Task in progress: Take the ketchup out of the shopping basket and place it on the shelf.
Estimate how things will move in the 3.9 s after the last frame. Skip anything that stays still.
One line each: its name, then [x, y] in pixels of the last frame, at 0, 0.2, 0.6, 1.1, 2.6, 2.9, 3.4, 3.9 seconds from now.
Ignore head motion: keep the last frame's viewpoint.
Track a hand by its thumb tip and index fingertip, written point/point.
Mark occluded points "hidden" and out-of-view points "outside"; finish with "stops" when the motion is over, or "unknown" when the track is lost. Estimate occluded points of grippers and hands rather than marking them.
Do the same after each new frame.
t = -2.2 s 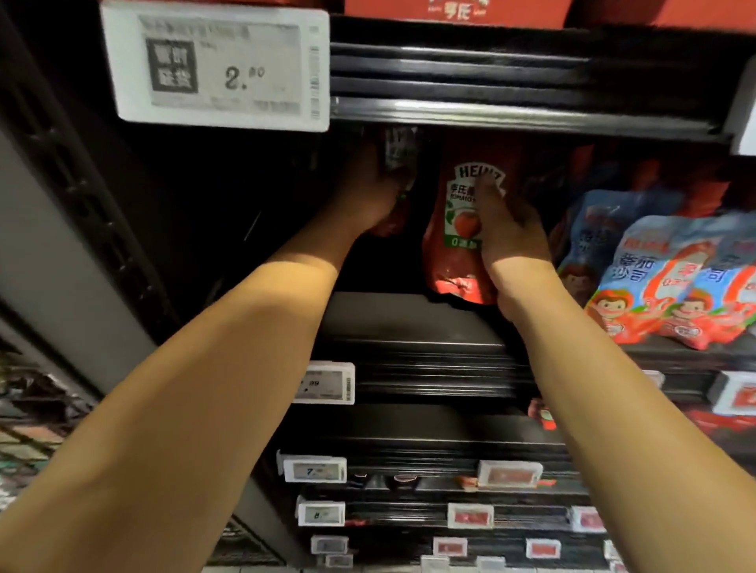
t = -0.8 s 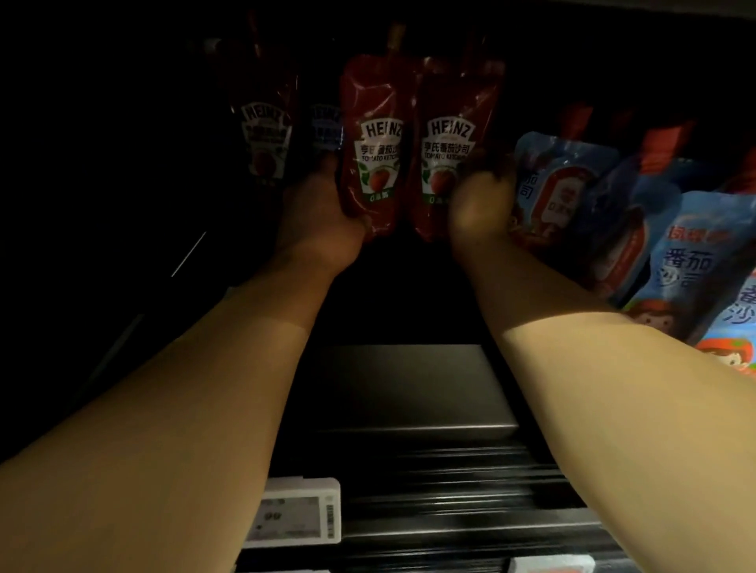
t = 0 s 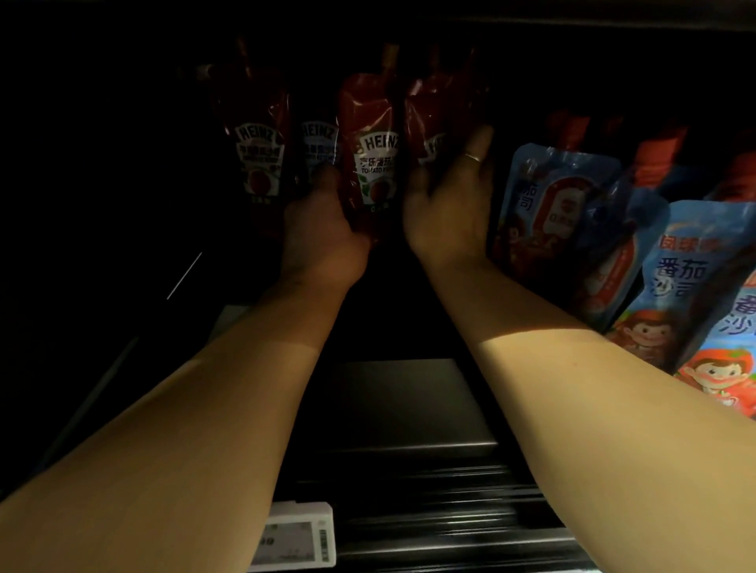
red Heinz ketchup pouch: [371, 154] [377, 154] [383, 153] [391, 170] stops
red Heinz ketchup pouch: [435, 132] [450, 128] [439, 136] [458, 141] [457, 147] [456, 174] stops
left hand: [366, 219]/[340, 169] [367, 216]/[337, 170] [355, 215]/[351, 173] [372, 222]/[358, 183] [323, 208]/[255, 174] [327, 282]/[324, 267] outside outside
right hand: [413, 176]/[482, 121] [418, 184]/[480, 123] [407, 171]/[481, 143] [426, 176]/[494, 173] [389, 217]/[478, 161] [414, 273]/[445, 219] [531, 517]/[522, 502] outside

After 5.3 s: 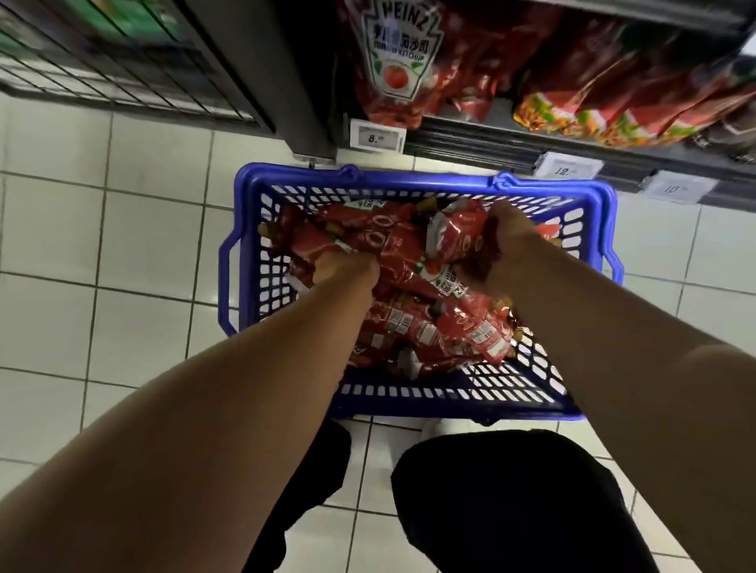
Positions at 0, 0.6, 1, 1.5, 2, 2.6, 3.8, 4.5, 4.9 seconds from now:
red Heinz ketchup pouch: [380, 250] [381, 397] hidden hidden hidden hidden hidden hidden hidden
red Heinz ketchup pouch: [461, 233] [648, 492] hidden hidden hidden hidden hidden hidden hidden
left hand: [371, 261]/[348, 268] [405, 483]/[406, 402] unknown
right hand: [478, 206]/[460, 224] [569, 448]/[532, 410] unknown

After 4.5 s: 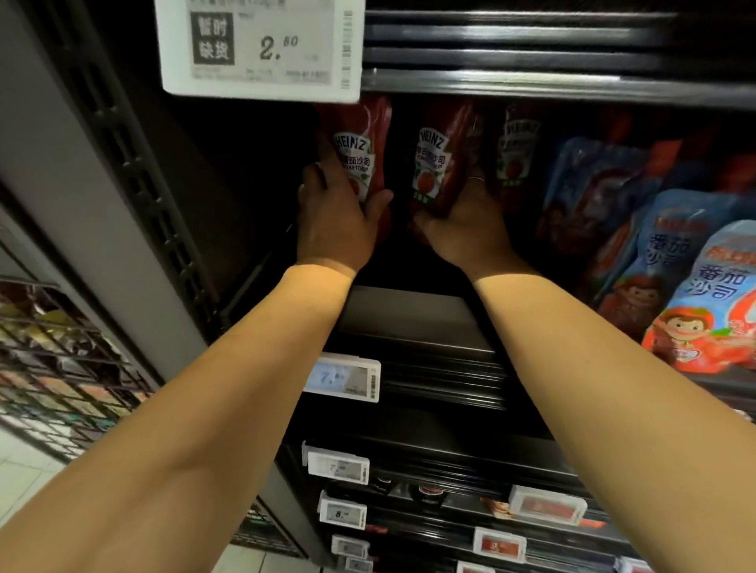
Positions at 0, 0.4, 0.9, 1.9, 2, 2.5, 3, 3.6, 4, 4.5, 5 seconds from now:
red Heinz ketchup pouch: [435, 160] [414, 158] [400, 158] [392, 154] stops
left hand: [387, 191]/[316, 132] [371, 211]/[337, 145] [373, 192]/[340, 151] [358, 209]/[339, 160] [347, 225]/[345, 203] [315, 369]/[326, 357] outside/[288, 564] outside outside outside outside
right hand: [414, 208]/[451, 169] [410, 200]/[431, 180] [403, 211]/[425, 184] [430, 232]/[430, 216] [445, 241]/[442, 223] [515, 353]/[505, 332] outside outside outside outside outside

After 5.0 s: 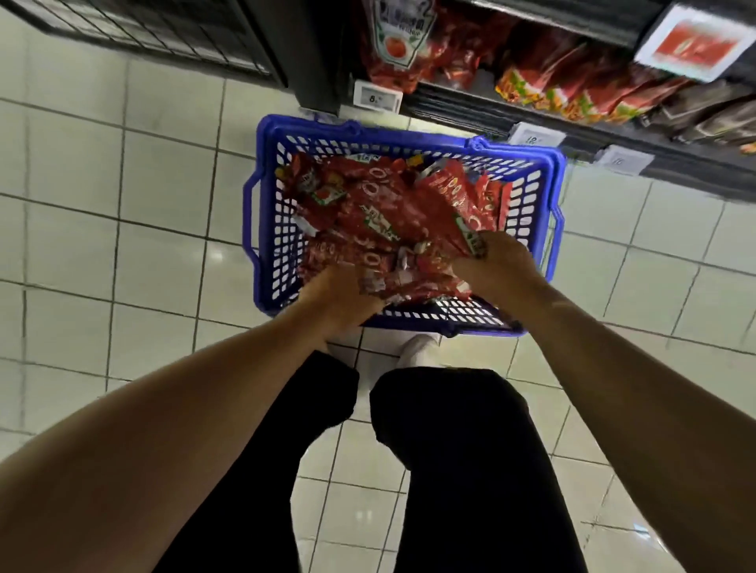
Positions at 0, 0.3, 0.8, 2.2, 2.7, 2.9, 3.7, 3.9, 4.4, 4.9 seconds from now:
red Heinz ketchup pouch: [354, 262] [374, 243] hidden hidden hidden hidden hidden hidden hidden hidden
red Heinz ketchup pouch: [446, 230] [596, 310] hidden hidden hidden hidden hidden hidden hidden hidden
left hand: [381, 300]/[374, 292] [344, 319]/[390, 284] unknown
right hand: [451, 262]/[460, 259] [644, 384]/[608, 285] unknown

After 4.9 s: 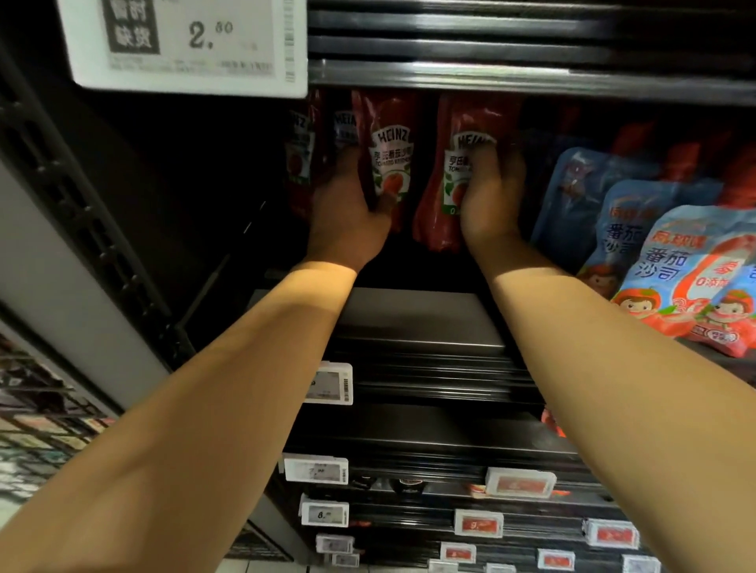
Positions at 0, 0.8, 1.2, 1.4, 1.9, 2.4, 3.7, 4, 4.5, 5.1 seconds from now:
red Heinz ketchup pouch: [391, 160] [416, 153] stops
red Heinz ketchup pouch: [464, 175] [480, 144] [483, 140] [486, 141] [483, 144] [478, 157] stops
left hand: [391, 190]/[370, 150] [389, 208]/[388, 174] [401, 220]/[409, 182] [368, 188]/[343, 159] [366, 201]/[283, 169] [349, 200]/[276, 172] outside outside outside outside
right hand: [471, 146]/[473, 133] [450, 187]/[506, 146] [419, 189]/[469, 153] [418, 193]/[487, 150] [408, 203]/[494, 154] [407, 203]/[497, 156] outside outside outside outside

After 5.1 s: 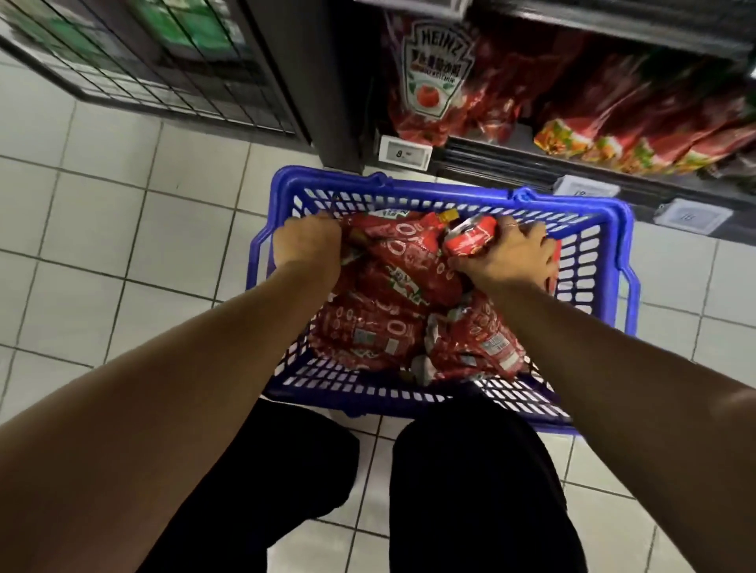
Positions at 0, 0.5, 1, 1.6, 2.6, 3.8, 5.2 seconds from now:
red Heinz ketchup pouch: [345, 242] [330, 260] hidden hidden hidden hidden hidden
red Heinz ketchup pouch: [472, 240] [571, 318] hidden hidden hidden hidden hidden
left hand: [320, 256]/[315, 225] [303, 252]/[295, 265] unknown
right hand: [448, 257]/[497, 225] [528, 320]/[563, 303] unknown

